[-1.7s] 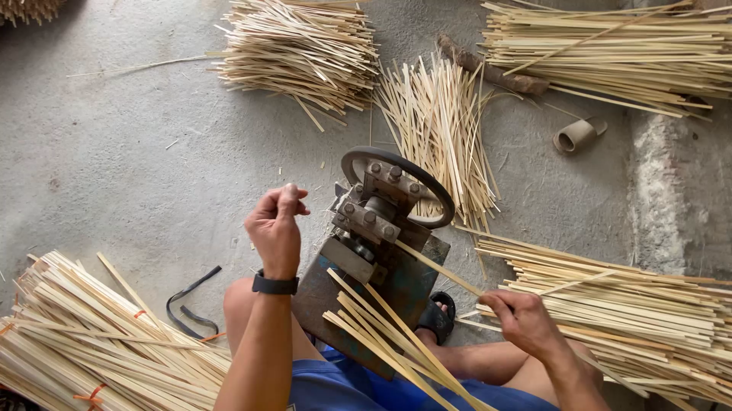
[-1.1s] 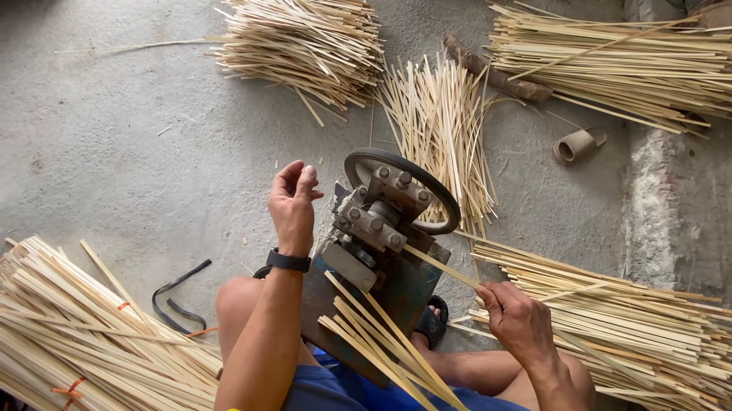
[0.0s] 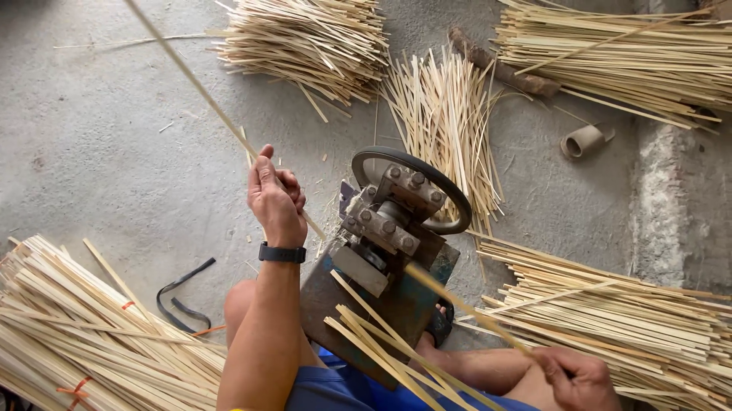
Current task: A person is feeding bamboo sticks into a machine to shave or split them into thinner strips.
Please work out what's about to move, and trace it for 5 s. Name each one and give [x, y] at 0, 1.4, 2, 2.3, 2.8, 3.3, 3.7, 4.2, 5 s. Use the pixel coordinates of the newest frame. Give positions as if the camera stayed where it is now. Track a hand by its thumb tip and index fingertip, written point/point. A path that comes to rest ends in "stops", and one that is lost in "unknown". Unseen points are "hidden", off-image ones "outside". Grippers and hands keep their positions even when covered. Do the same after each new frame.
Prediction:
bunch of thin bamboo strips: hidden [245, 119] [248, 112] [256, 116] [209, 113] [254, 127] [272, 126] [211, 123] [254, 118]
flat bamboo stick: hidden [498, 299] [405, 244] [218, 106] hidden hidden hidden hidden hidden
flat bamboo stick: hidden hidden hidden [416, 370] [500, 357] [522, 330] [369, 219] [172, 99] hidden
flat bamboo stick: hidden hidden hidden hidden hidden hidden hidden [549, 334] [436, 263]
left hand: [258, 159]/[269, 147] [280, 153]/[292, 165] [295, 162]/[300, 167] [286, 155]/[300, 160] [245, 155]/[265, 150] [288, 159]/[293, 166] [308, 162]/[310, 171] [254, 153]/[275, 157] [300, 158]/[301, 163]
right hand: [536, 354]/[531, 349] [509, 316]/[510, 299] [476, 295]/[487, 281] [442, 389]/[443, 384] [514, 366]/[511, 353] [545, 342]/[540, 337] [491, 324]/[496, 318] [572, 358]/[570, 351] [463, 286]/[477, 291]

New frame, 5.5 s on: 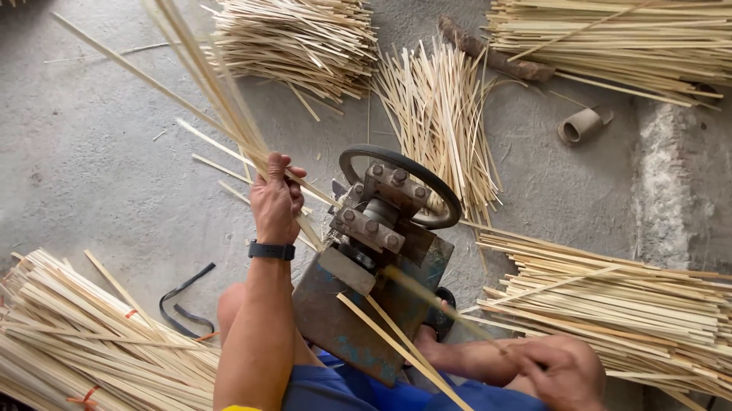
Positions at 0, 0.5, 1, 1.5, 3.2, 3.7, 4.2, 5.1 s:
bunch of thin bamboo strips: [240, 126] [247, 138] [251, 138] [225, 142] [253, 134] [208, 203] [558, 316] hidden
flat bamboo stick: [492, 340] [440, 269] [199, 112] hidden hidden hidden hidden hidden
flat bamboo stick: hidden hidden [444, 362] [520, 319] hidden hidden hidden hidden
flat bamboo stick: hidden hidden hidden [441, 364] [314, 184] hidden hidden hidden
left hand: [275, 157]/[289, 165] [282, 164]/[288, 174] [282, 158]/[292, 168] [257, 156]/[268, 168] [292, 161]/[304, 172] [256, 243]/[274, 232] outside/[555, 404] unknown
right hand: [515, 361]/[511, 353] [477, 299]/[485, 287] [460, 386]/[460, 376] [534, 332]/[536, 319] [495, 316]/[501, 297] unknown

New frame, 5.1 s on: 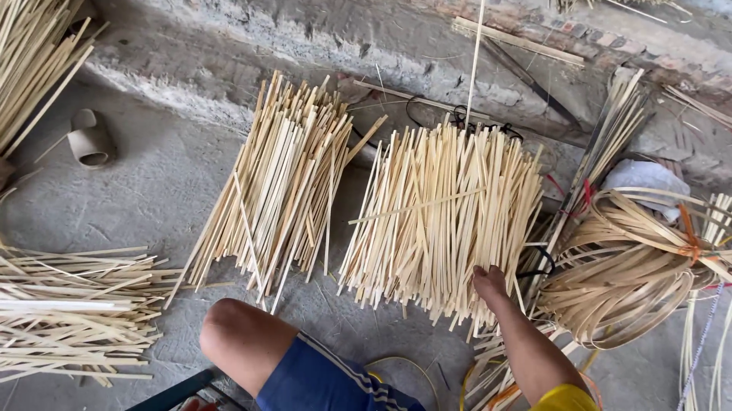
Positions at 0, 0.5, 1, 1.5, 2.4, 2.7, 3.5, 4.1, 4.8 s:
large bundle of bamboo sticks: [286, 188] [286, 188] [286, 188] [286, 188] [315, 185] [324, 189] [341, 193] [336, 196] [326, 204]
right hand: [475, 269]/[482, 271] [397, 234]/[402, 219] [400, 250]/[406, 237] [324, 217]/[336, 224] [334, 220]/[333, 220] [335, 232]/[343, 229] [360, 242]/[368, 231] [343, 198]/[338, 192] [343, 205]/[333, 203]

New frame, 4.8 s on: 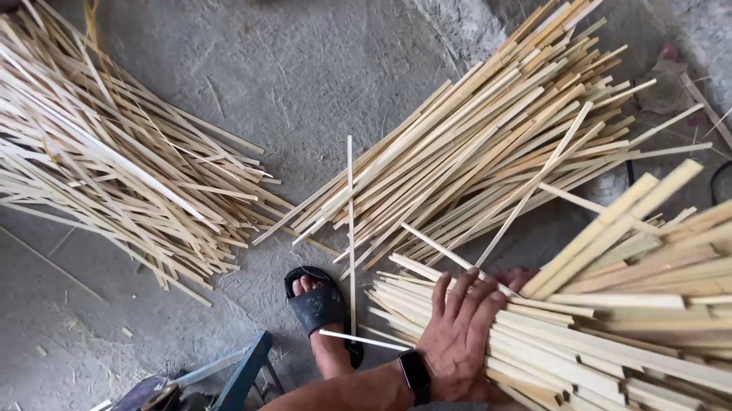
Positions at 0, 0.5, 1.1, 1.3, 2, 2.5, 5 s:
large bundle of bamboo sticks: [560, 337] [541, 327] [536, 320] [533, 329] [489, 335] [452, 281] outside
left hand: [507, 378]/[498, 290] [514, 405]/[493, 295] [493, 387]/[489, 290] [500, 387]/[489, 296] [469, 388]/[469, 298] [489, 342]/[485, 260] outside
right hand: [558, 317]/[544, 302] [564, 337]/[534, 319] [570, 362]/[541, 339] [555, 320]/[524, 298] [540, 277]/[488, 281] [426, 230]/[395, 261] outside

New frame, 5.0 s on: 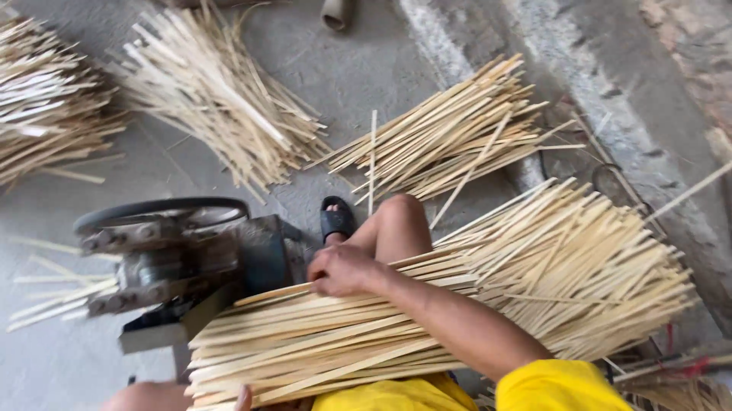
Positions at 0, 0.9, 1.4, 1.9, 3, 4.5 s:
flat bamboo stick: hidden [257, 272] outside outside hidden hidden
flat bamboo stick: hidden hidden hidden [363, 245] outside hidden
left hand: [240, 388]/[275, 345] [93, 342]/[92, 330] [43, 286]/[57, 273] [48, 315]/[76, 301] [11, 322]/[43, 305] outside/[37, 308]
right hand: [312, 290]/[315, 279] [261, 276]/[259, 263] [314, 315]/[316, 302] [327, 256]/[320, 244] [352, 284]/[353, 279] [351, 290]/[353, 287]

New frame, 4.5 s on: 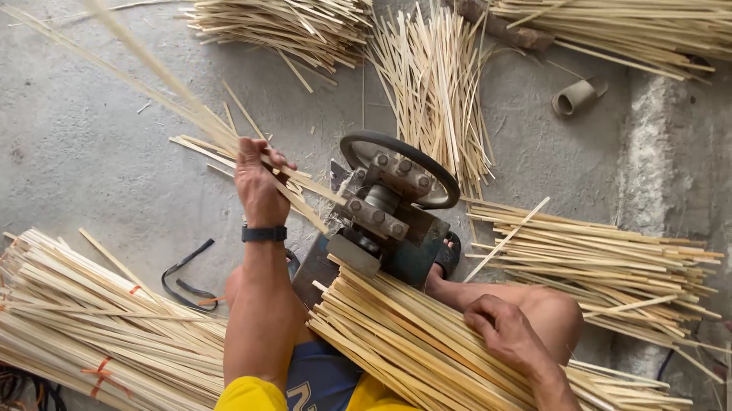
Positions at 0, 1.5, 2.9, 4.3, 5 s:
bunch of thin bamboo strips: [217, 126] [242, 126] [251, 110] [245, 119] [208, 118]
left hand: [244, 145]/[266, 147] [284, 154]/[289, 159] [287, 142]/[292, 147] [273, 142]/[284, 153] [234, 137]/[253, 140]
right hand: [467, 321]/[466, 320] [447, 265]/[458, 263] [468, 264]/[468, 250] [456, 260]/[464, 257] [497, 290]/[498, 277]

